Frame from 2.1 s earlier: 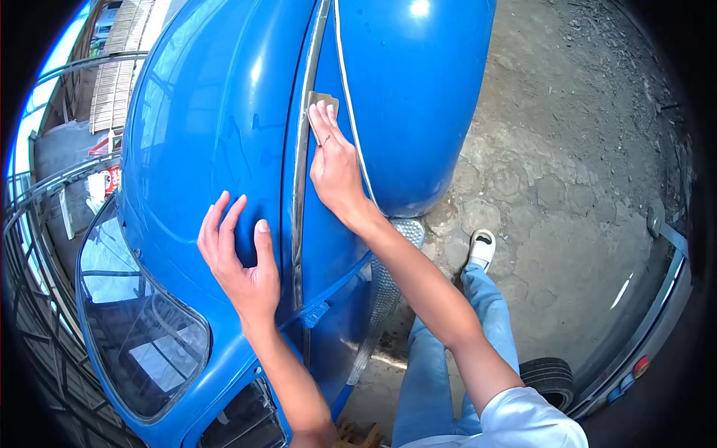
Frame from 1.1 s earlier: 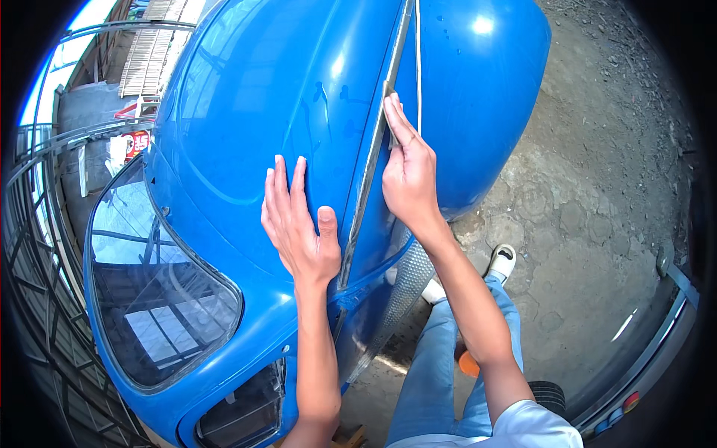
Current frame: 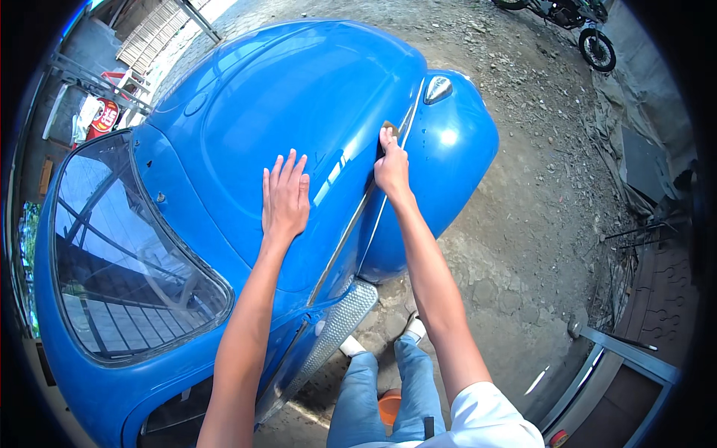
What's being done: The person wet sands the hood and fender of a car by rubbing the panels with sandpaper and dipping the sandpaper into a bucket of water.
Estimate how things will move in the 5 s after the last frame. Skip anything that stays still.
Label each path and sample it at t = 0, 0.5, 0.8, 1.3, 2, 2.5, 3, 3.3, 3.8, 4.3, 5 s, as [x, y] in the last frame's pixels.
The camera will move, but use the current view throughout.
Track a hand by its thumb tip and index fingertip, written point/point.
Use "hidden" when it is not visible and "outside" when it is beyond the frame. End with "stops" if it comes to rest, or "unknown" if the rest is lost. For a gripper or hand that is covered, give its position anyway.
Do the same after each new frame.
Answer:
folded brown sandpaper: [389, 132] [357, 147] [336, 150] [388, 100] [399, 125] [404, 104] [396, 113] [400, 100] [406, 81] [371, 131] [325, 179]
right hand: [387, 156]/[384, 128] [365, 180]/[348, 151] [342, 180]/[328, 158] [389, 126]/[380, 101] [390, 150]/[398, 122] [391, 121]/[398, 98] [361, 136]/[389, 113] unknown

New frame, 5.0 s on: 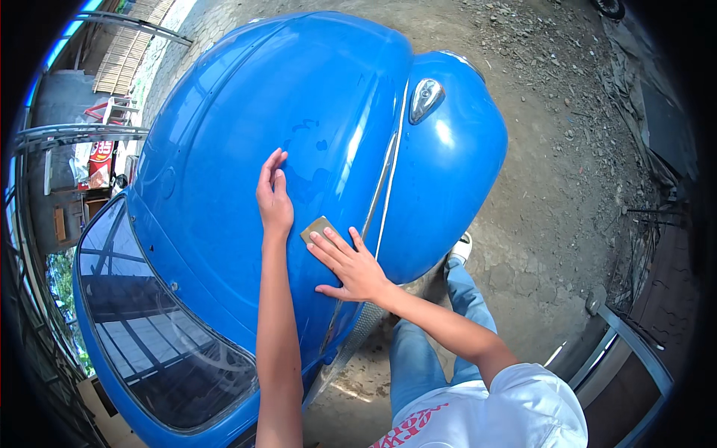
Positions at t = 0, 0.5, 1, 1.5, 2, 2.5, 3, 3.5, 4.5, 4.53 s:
folded brown sandpaper: [318, 232] [328, 257] [339, 235] [333, 307] [241, 261] [260, 279] [279, 298] [290, 315] [453, 355] [451, 360]
left hand: [278, 169]/[279, 151] [265, 317]/[261, 298] [273, 305]/[260, 288] [262, 326]/[255, 306] [276, 335]/[257, 310] [290, 336]/[266, 312] [290, 342]/[266, 317] [273, 338]/[262, 313] [342, 346]/[344, 329] [355, 352]/[358, 336]
right hand: [318, 289]/[311, 243] [311, 307]/[319, 265] [316, 274]/[332, 233] [310, 351]/[326, 312] [251, 299]/[237, 260] [272, 300]/[253, 268] [291, 318]/[272, 292] [310, 338]/[286, 326] [450, 360]/[454, 350] [450, 364]/[454, 354]

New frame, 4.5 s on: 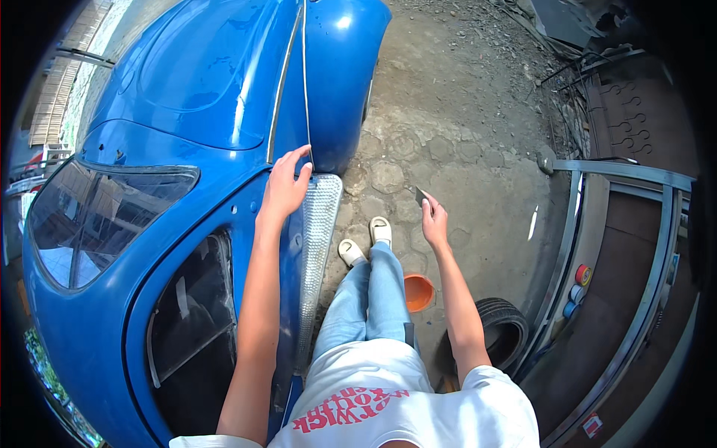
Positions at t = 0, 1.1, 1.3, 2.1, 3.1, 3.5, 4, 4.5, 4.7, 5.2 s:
folded brown sandpaper: [420, 196] [426, 294] [428, 289] [423, 243] [453, 171] [430, 183] [444, 193] [381, 62] [368, 31] hidden
orange plastic bucket: [416, 292] [416, 293] [413, 291] [402, 238] [444, 159] [432, 138] stops
left hand: [304, 165]/[303, 148] [390, 289]/[386, 276] [383, 285]/[379, 276] [377, 250]/[372, 236] [430, 177]/[433, 168] [428, 190]/[427, 188] [418, 183]/[420, 178] [327, 47]/[327, 32] [330, 46]/[328, 31] [332, 56]/[334, 40]
right hand: [422, 199]/[421, 191] [425, 294]/[426, 290] [425, 289]/[425, 286] [427, 241]/[425, 241] [456, 176]/[456, 168] [437, 190]/[430, 177] [446, 192]/[444, 186] [383, 69]/[386, 58] [346, 46]/[354, 28] [342, 12]/outside

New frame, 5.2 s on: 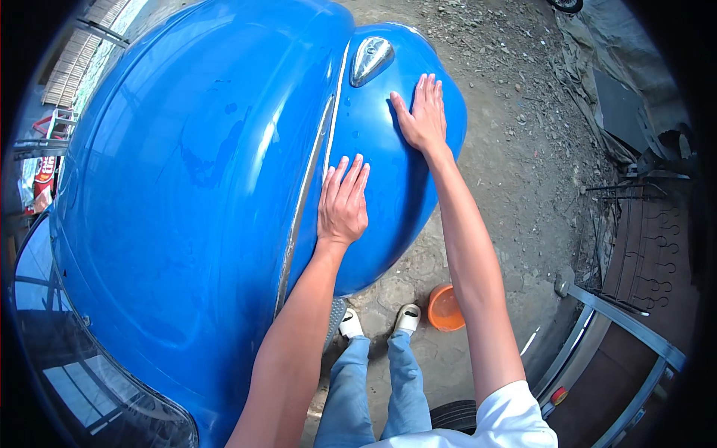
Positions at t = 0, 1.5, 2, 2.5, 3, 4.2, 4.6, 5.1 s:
folded brown sandpaper: hidden [421, 187] hidden hidden hidden hidden [357, 99] [352, 107]
right hand: [388, 102]/[424, 81] [378, 193]/[421, 172] [417, 117]/[446, 106] [408, 82]/[435, 73] [383, 123]/[404, 90] [349, 131]/[355, 89] [331, 139]/[339, 101] [403, 126]/[402, 107]

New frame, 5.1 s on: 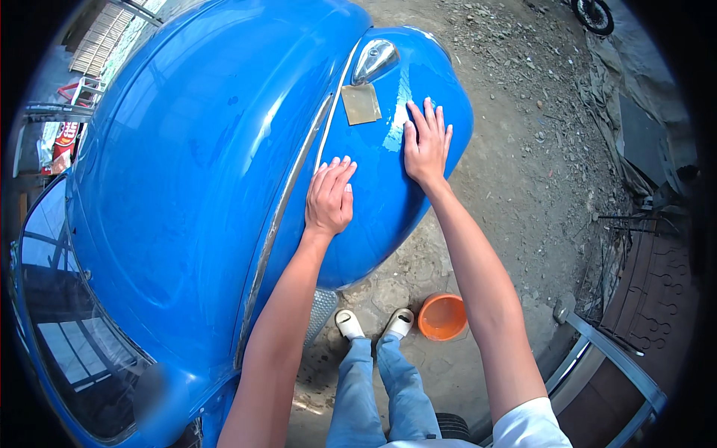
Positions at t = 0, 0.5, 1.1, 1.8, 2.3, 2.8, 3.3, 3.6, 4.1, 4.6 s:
folded brown sandpaper: [361, 104] [355, 104] [348, 105] hidden hidden hidden hidden [337, 183] hidden hidden
left hand: [345, 187]/[354, 166] [409, 138]/[369, 97] [412, 124]/[377, 80] [387, 193]/[358, 137] [382, 221]/[346, 167] [385, 194]/[359, 145] [377, 122]/[357, 89] [380, 201]/[364, 164] [390, 189]/[372, 153] [390, 121]/[371, 83]

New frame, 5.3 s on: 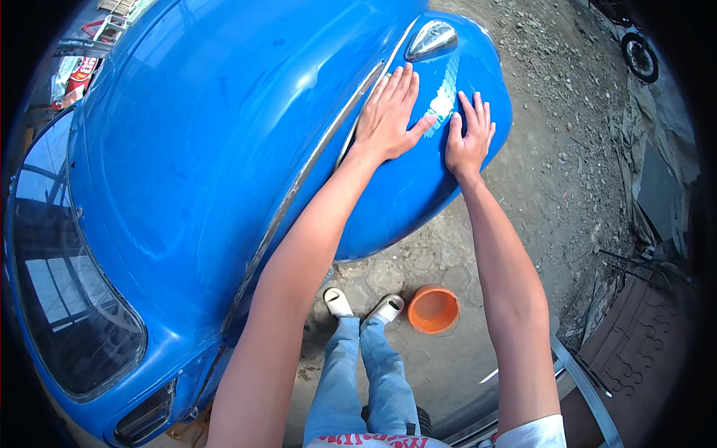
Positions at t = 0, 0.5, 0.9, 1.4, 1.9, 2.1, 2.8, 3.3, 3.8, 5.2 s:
folded brown sandpaper: hidden hidden [384, 132] [386, 127] [400, 188] [401, 191] [403, 188] [470, 187] [439, 183] [481, 130]
left hand: [430, 127]/[411, 81] [425, 153]/[406, 97] [374, 193]/[367, 159] [360, 189]/[349, 156] [363, 201]/[367, 173] [364, 201]/[365, 173] [365, 199]/[365, 169] [368, 200]/[371, 171] [367, 202]/[370, 173] [364, 201]/[364, 172]
right hand: [453, 118]/[459, 97] [456, 119]/[462, 98] [458, 117]/[464, 97] [363, 137]/[372, 100] [378, 208]/[403, 177] [394, 202]/[424, 178] [399, 200]/[419, 183] [466, 187]/[469, 181] [436, 177]/[464, 171] [481, 146]/[488, 131]

